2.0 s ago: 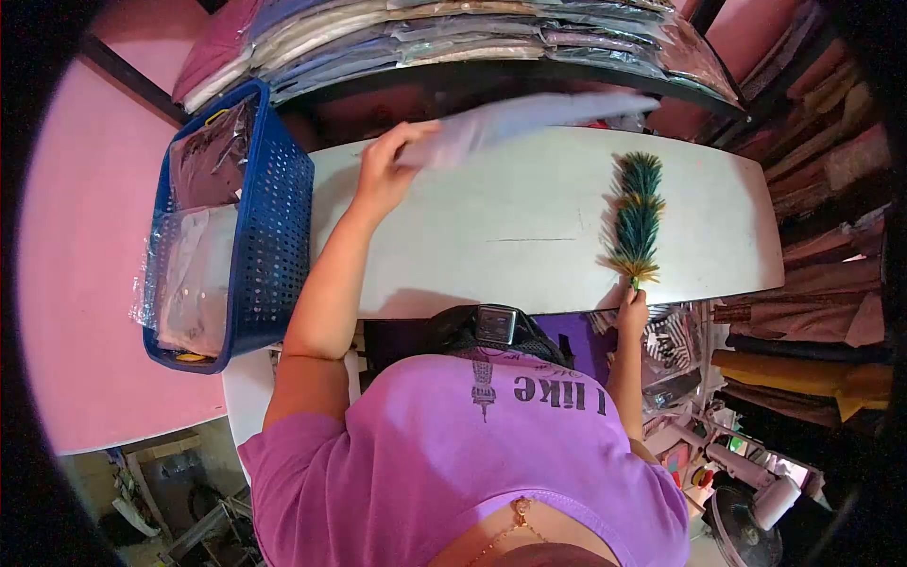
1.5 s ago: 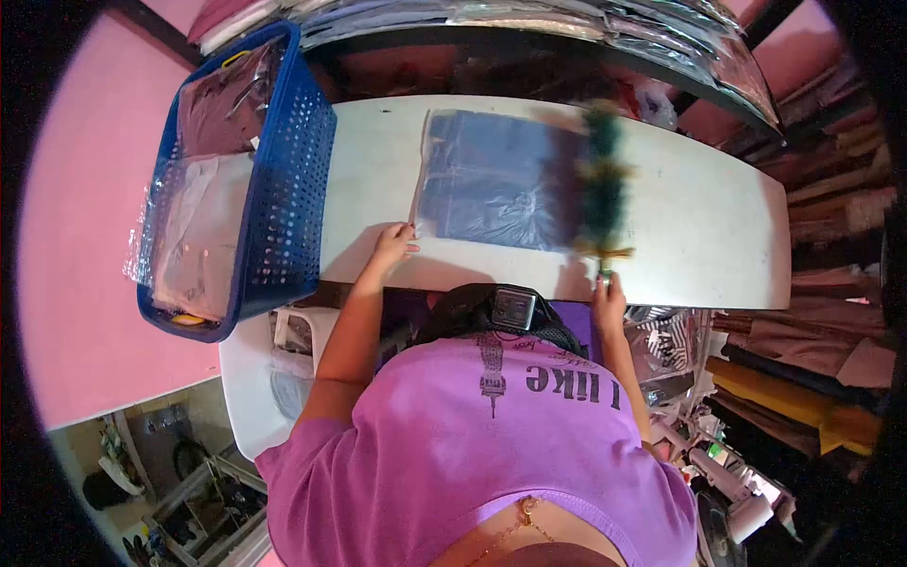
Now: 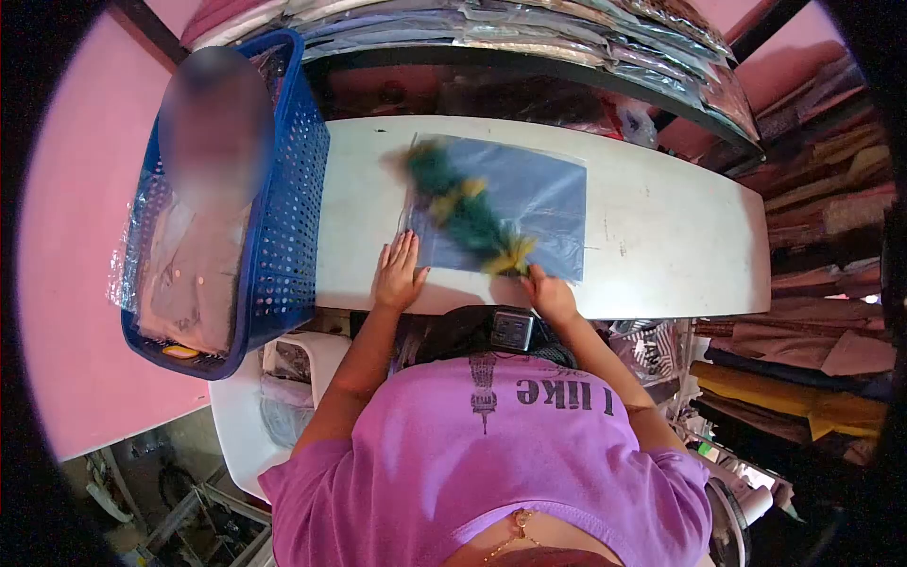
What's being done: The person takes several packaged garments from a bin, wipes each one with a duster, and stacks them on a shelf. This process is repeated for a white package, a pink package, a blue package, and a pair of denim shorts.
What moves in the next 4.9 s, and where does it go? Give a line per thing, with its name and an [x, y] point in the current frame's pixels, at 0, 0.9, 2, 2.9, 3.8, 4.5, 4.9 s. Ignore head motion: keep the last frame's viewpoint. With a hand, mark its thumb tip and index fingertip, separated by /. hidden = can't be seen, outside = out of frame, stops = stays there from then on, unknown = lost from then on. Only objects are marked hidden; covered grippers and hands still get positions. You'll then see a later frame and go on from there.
blue packaged garment with crown logo: [499, 207] [499, 207] [512, 212] [513, 215] [526, 213] [505, 206] [505, 228]
green and yellow feather duster: [472, 215] [521, 282] [565, 185] [589, 219] [644, 212] stops
left hand: [424, 269]/[414, 235] [445, 278]/[430, 250] [459, 280]/[458, 254] [459, 279]/[457, 253] [463, 295]/[455, 295] [549, 146]/[543, 125] [458, 221]/[439, 199]
right hand: [529, 275]/[538, 270] [601, 313]/[606, 306] [595, 256]/[593, 242] [620, 302]/[620, 284] [551, 283]/[553, 253] [566, 243]/[562, 224] [558, 225]/[555, 222]

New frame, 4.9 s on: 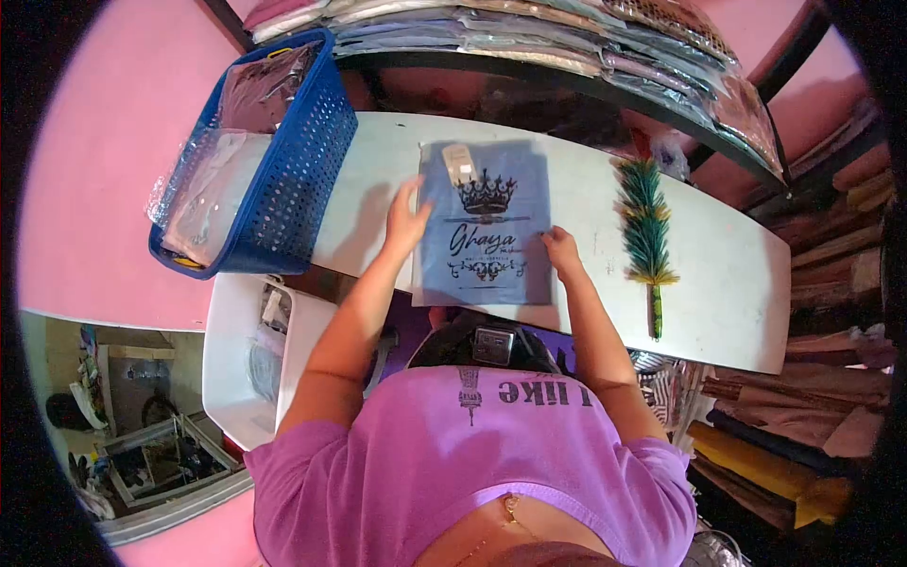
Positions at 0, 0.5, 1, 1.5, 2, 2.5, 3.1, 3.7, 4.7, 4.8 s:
blue packaged garment with crown logo: [485, 223] [485, 219] [498, 114] outside outside outside outside outside hidden hidden
left hand: [432, 203]/[420, 181] [442, 246]/[437, 232] [435, 176]/[427, 152] outside outside outside [416, 270]/[392, 238] [410, 276]/[395, 241] [266, 400]/[271, 402] [273, 401]/[279, 406]
right hand: [541, 229]/[541, 227] [531, 227]/[539, 207] [569, 148]/[577, 117] outside outside outside [564, 262]/[570, 238] [563, 267]/[568, 244] [443, 290]/[454, 259] unknown

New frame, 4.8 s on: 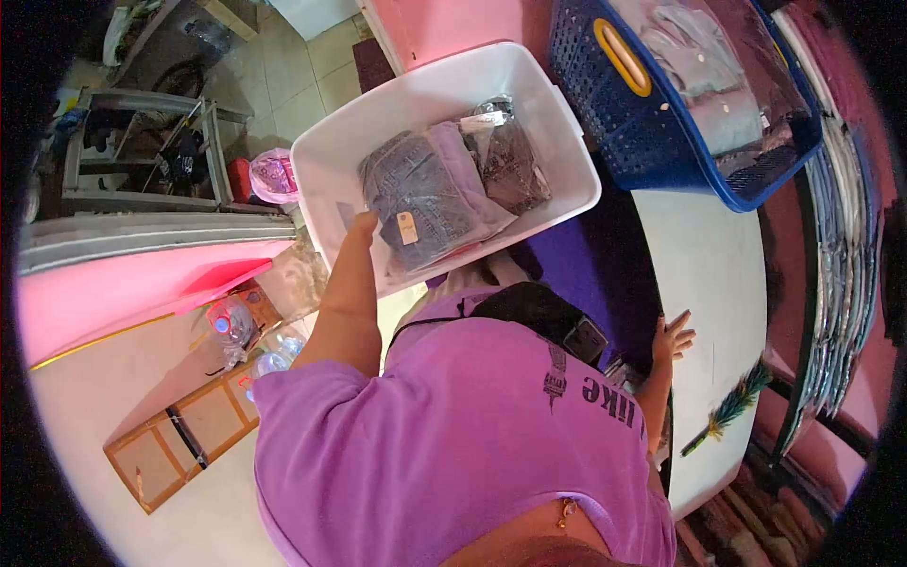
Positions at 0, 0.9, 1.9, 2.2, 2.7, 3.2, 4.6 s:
denim shorts in clear plastic bag: [421, 198] [420, 198] [462, 204] [616, 237] [792, 296] [727, 309] [730, 320]
left hand: [382, 206]/[374, 210] [393, 215]/[398, 229] [394, 189]/[383, 170] [573, 281]/[538, 216] [806, 354]/[803, 321] [688, 294]/[685, 277] [721, 269]/[719, 261]

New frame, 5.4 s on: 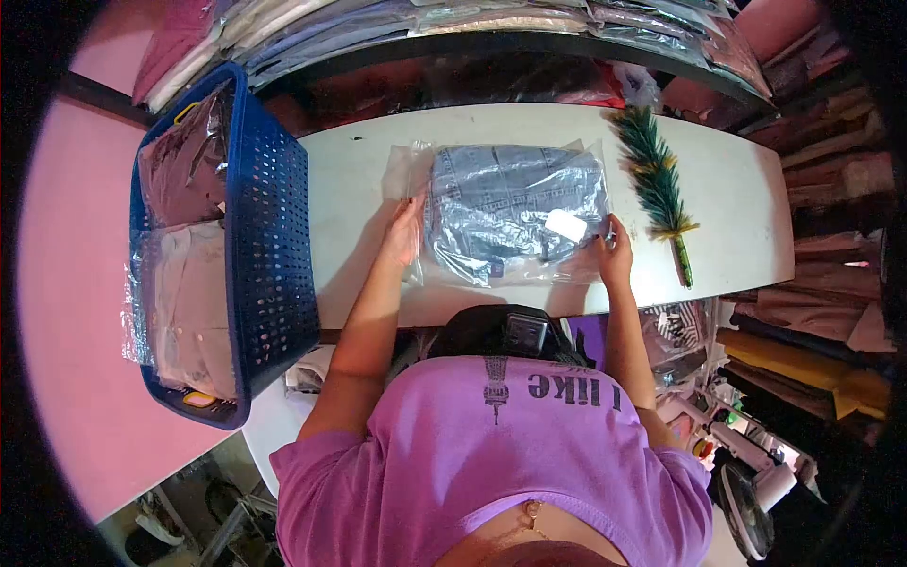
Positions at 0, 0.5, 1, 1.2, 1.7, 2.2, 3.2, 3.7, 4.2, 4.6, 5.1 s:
green and yellow feather duster: [658, 189] [658, 189] [658, 189] [658, 189] [658, 189] [658, 189] [656, 182] [659, 191] [441, 284] [507, 196] [592, 156]
denim shorts in clear plastic bag: [510, 211] [511, 207] [508, 208] [503, 209] [503, 209] [505, 195] [506, 195] [497, 197] [491, 207] stops
left hand: [413, 195]/[423, 189] [414, 221]/[414, 218] [411, 136]/[408, 138] [402, 142]/[397, 146] [414, 253]/[415, 243] [411, 206]/[406, 203] [406, 251]/[403, 249] [401, 283]/[398, 280] [376, 293]/[370, 290] [383, 253]/[368, 230] [431, 250]/[408, 214]
right hand: [599, 238]/[614, 215] [600, 246]/[611, 224] [581, 223]/[593, 195] [570, 228]/[579, 200] [566, 233]/[575, 204] [566, 235]/[575, 206] [661, 231]/[687, 219] [646, 254]/[643, 258] [526, 322]/[521, 302] [558, 288]/[558, 267] [608, 242]/[613, 230]

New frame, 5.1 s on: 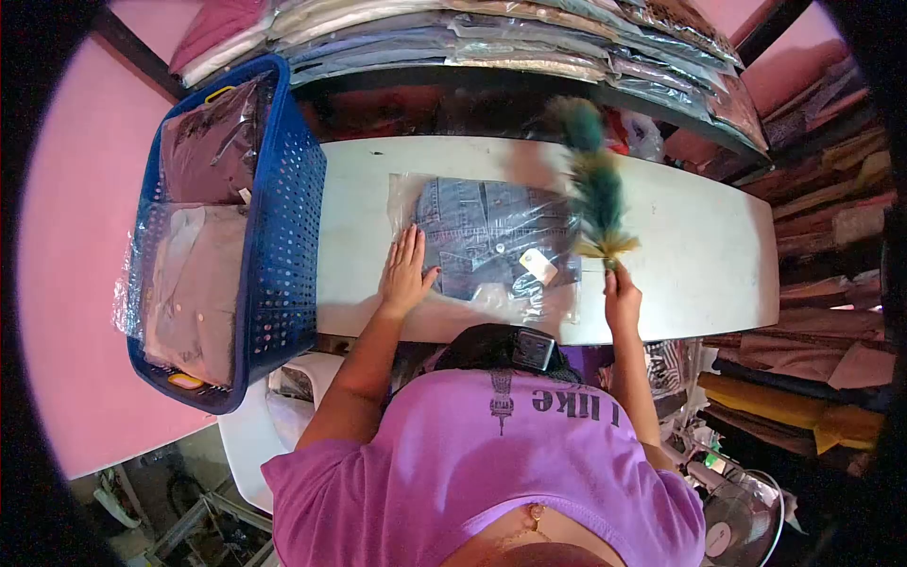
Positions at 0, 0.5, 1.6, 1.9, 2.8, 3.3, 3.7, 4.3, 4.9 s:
green and yellow feather duster: [598, 196] [438, 235] [592, 295] [495, 288] [652, 221] [655, 225] [655, 225] [655, 225] [638, 223]
denim shorts in clear plastic bag: [493, 238] [493, 238] [493, 238] [493, 238] [490, 249] [490, 246] [506, 205] [490, 229] [489, 234]
right hand: [604, 277]/[609, 266] [528, 268]/[527, 253] [599, 367]/[608, 359] [569, 346]/[576, 329] [645, 261]/[667, 245] [571, 208]/[578, 200] [628, 230]/[630, 217] [597, 265]/[596, 263] [634, 284]/[640, 281]

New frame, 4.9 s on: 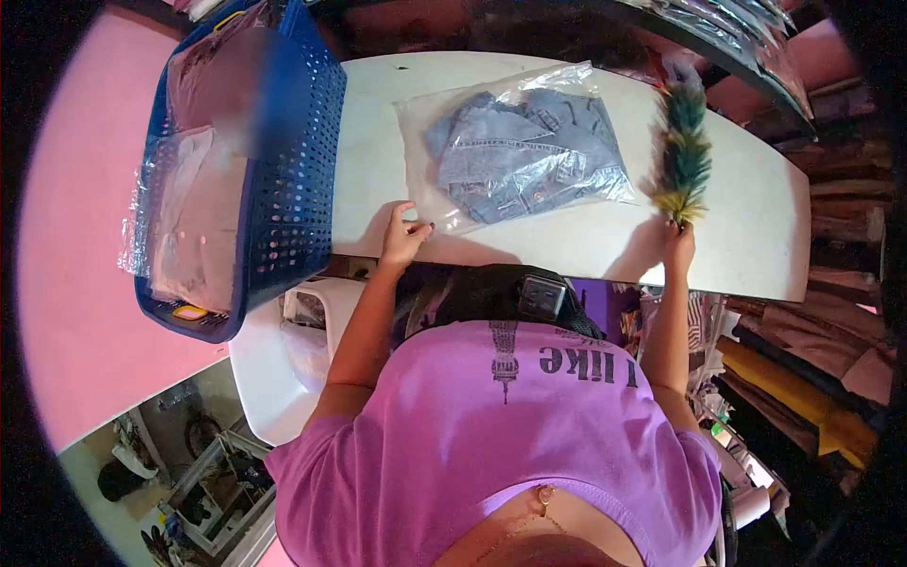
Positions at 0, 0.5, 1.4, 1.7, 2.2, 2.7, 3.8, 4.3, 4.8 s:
green and yellow feather duster: [682, 159] [459, 196] [615, 116] [529, 157] [596, 155] [676, 176] stops
denim shorts in clear plastic bag: [522, 153] [511, 146] [511, 146] [511, 146] [511, 146] [513, 158] [534, 166] [547, 167] [545, 168]
left hand: [430, 227]/[413, 206] [388, 193]/[386, 180] unknown
right hand: [671, 224]/[678, 223] [552, 257]/[548, 232] [631, 189]/[637, 179] [599, 234]/[598, 212] [617, 239]/[623, 228] [610, 204]/[606, 175] [556, 266]/[550, 258] [585, 252]/[585, 251] [585, 253]/[586, 247]

